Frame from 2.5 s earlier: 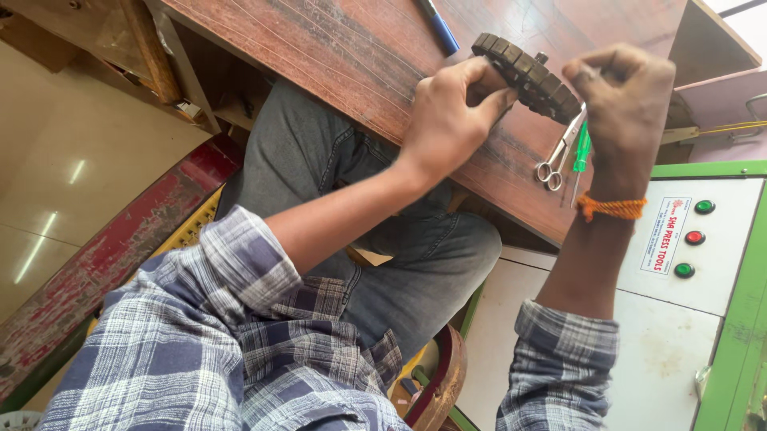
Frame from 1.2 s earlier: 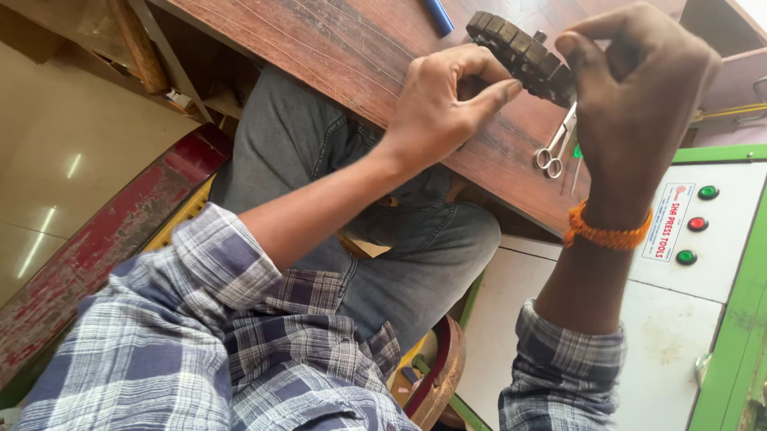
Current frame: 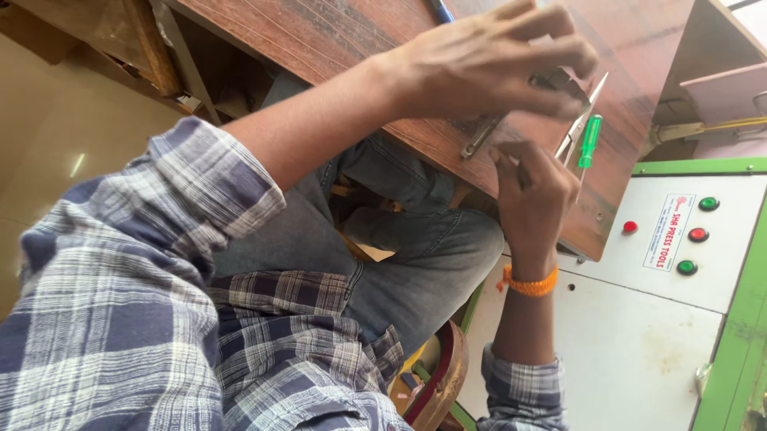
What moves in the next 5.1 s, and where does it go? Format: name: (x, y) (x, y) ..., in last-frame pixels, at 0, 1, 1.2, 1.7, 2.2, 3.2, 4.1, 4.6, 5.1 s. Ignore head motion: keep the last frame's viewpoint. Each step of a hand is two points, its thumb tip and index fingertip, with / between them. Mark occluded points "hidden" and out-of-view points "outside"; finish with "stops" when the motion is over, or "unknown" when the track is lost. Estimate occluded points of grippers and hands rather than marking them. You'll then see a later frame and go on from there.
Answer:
dark round slotted motor stator: (554, 81) (554, 81) (556, 93) (558, 93) (532, 72) (554, 83) (535, 73) (570, 96) (557, 88)
left hand: (524, 105)/(545, 101) (549, 83)/(563, 63) (566, 73)/(652, 50) (546, 82)/(601, 69) (510, 116)/(505, 111) (543, 88)/(608, 43) (514, 100)/(513, 95) (562, 85)/(656, 34) (541, 84)/(606, 52)
right hand: (499, 152)/(504, 147) (594, 74)/(604, 75) (629, 88)/(637, 98) (506, 150)/(509, 146) (581, 118)/(596, 121) (589, 140)/(591, 138) (589, 52)/(595, 49) (608, 87)/(615, 87) (561, 137)/(566, 131)

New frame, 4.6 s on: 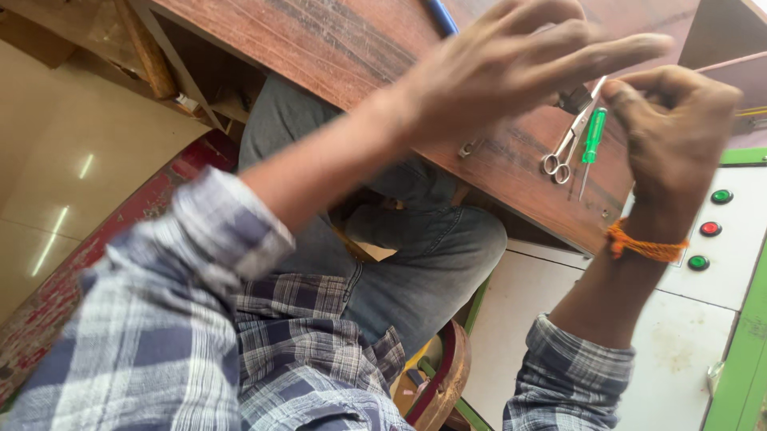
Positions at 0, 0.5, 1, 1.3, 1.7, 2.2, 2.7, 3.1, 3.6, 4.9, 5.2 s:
dark round slotted motor stator: (566, 96) (555, 84) (552, 85) (546, 87) (526, 71) (532, 70) (550, 90) (555, 82) (542, 77) (525, 75) (530, 76)
left hand: (557, 83)/(656, 29) (537, 81)/(606, 45) (538, 92)/(606, 51) (504, 109)/(535, 107) (504, 115)/(499, 107) (523, 98)/(521, 91) (557, 92)/(628, 38) (544, 88)/(604, 53) (538, 114)/(579, 77) (520, 126)/(520, 114) (516, 110)/(516, 110)
right hand: (609, 82)/(617, 81) (558, 138)/(564, 131) (521, 150)/(524, 142) (502, 165)/(501, 158) (579, 103)/(592, 108) (598, 47)/(603, 37) (637, 72)/(641, 71) (627, 112)/(638, 126) (697, 54)/(692, 74) (581, 98)/(586, 99) (589, 44)/(590, 36)

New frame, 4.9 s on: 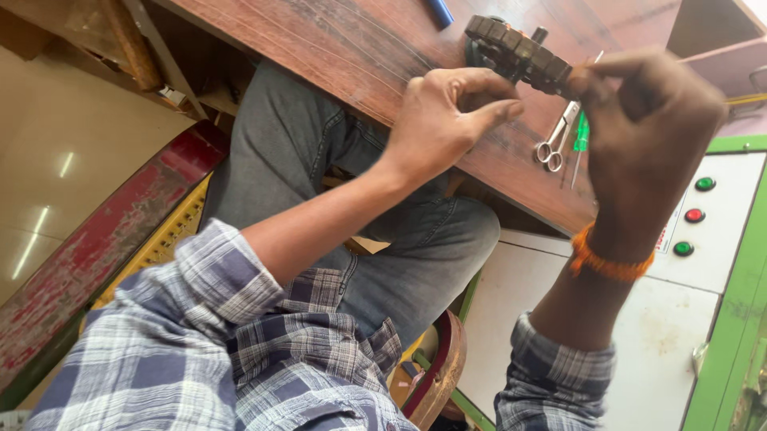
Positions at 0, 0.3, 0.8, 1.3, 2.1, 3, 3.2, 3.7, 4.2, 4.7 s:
dark round slotted motor stator: (521, 55) (526, 57) (536, 61) (547, 65) (544, 66) (542, 68) (545, 67) (530, 55) (533, 56) (554, 73)
left hand: (517, 107)/(516, 95) (512, 92)/(511, 93) (539, 92)/(580, 66) (524, 61)/(608, 14) (524, 32)/(626, 8) (530, 62)/(608, 19) (534, 50)/(626, 17) (490, 123)/(491, 113) (522, 78)/(517, 80) (543, 35)/(635, 10)
right hand: (579, 76)/(584, 77) (586, 22)/(587, 14) (609, 70)/(614, 70) (607, 141)/(612, 137) (565, 140)/(568, 139) (523, 147)/(515, 141) (501, 154)/(496, 151) (550, 148)/(554, 148) (592, 23)/(599, 6) (679, 74)/(679, 78)

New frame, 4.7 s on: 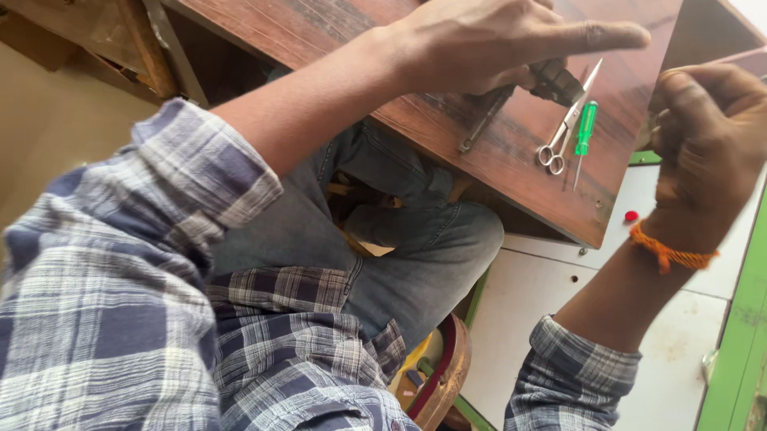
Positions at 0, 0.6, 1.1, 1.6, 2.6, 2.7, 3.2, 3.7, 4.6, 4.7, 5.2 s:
dark round slotted motor stator: (549, 78) (543, 73) (538, 70) (534, 54) (534, 54) (555, 73) (552, 68) (547, 70) (525, 61) (527, 59) (551, 78)
left hand: (538, 42)/(623, 18) (530, 90)/(558, 79) (525, 83)/(567, 60) (510, 111)/(507, 103) (566, 71)/(599, 20) (566, 67)/outside (545, 80)/(569, 51) (542, 86)/(562, 56) (521, 91)/(512, 91) (520, 87)/(513, 90) (561, 54)/(651, 11)
right hand: (668, 77)/(668, 80) (604, 118)/(612, 119) (488, 150)/(492, 146) (549, 149)/(557, 139) (601, 40)/(605, 40) (620, 47)/(624, 51) (590, 115)/(596, 113) (549, 135)/(552, 130) (574, 36)/(586, 38) (571, 32)/(580, 30) (634, 62)/(637, 66)

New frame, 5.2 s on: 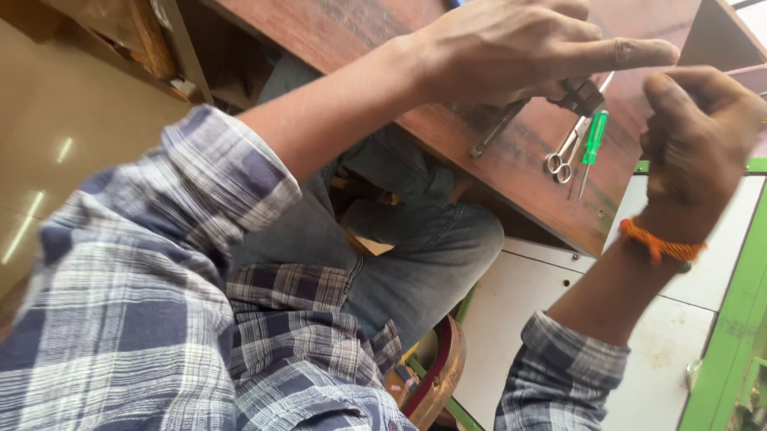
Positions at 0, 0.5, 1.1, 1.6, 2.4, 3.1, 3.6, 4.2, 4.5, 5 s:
dark round slotted motor stator: (572, 91) (567, 88) (541, 76) (546, 75) (571, 88) (565, 107) (546, 74) (548, 74) (589, 103) (575, 85)
left hand: (583, 66)/(682, 31) (557, 96)/(627, 59) (534, 128)/(525, 122) (541, 84)/(538, 79) (556, 93)/(598, 78) (559, 103)/(629, 97) (533, 123)/(528, 113) (529, 101)/(529, 106) (585, 106)/(647, 48) (563, 96)/(640, 35)
right hand: (654, 79)/(656, 83) (539, 160)/(541, 151) (599, 104)/(609, 114) (604, 66)/(611, 65) (557, 158)/(559, 148) (497, 171)/(499, 165) (609, 96)/(622, 104) (610, 43)/(619, 36) (628, 77)/(638, 71) (640, 150)/(645, 151)

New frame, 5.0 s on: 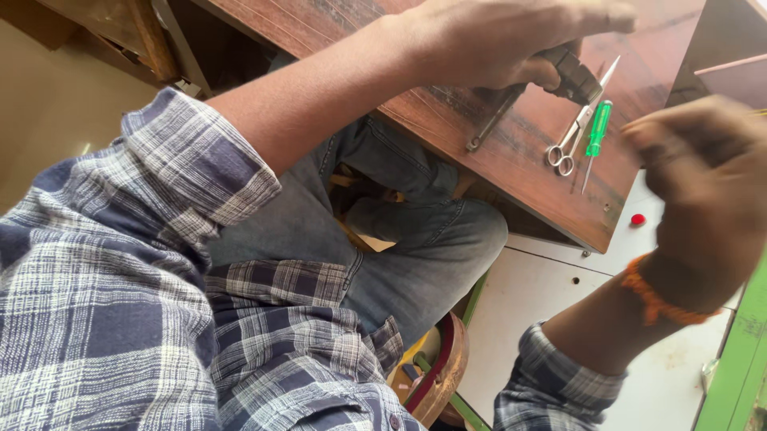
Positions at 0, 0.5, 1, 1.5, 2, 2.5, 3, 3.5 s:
dark round slotted motor stator: (566, 71) (541, 68) (538, 60) (566, 87) (569, 71) (553, 75) stops
left hand: (555, 83)/(629, 17) (515, 114)/(535, 104) (527, 87)/(520, 93) (575, 62)/(637, 33) (550, 68)/(631, 18) (533, 81)/(558, 71) (531, 84)/(622, 5) (543, 72)/(614, 26)
right hand: (633, 134)/(638, 136) (525, 177)/(522, 164) (599, 43)/(597, 36) (641, 62)/(650, 57) (588, 146)/(596, 146) (541, 158)/(549, 159) (633, 170)/(622, 179) (469, 200)/(475, 199)

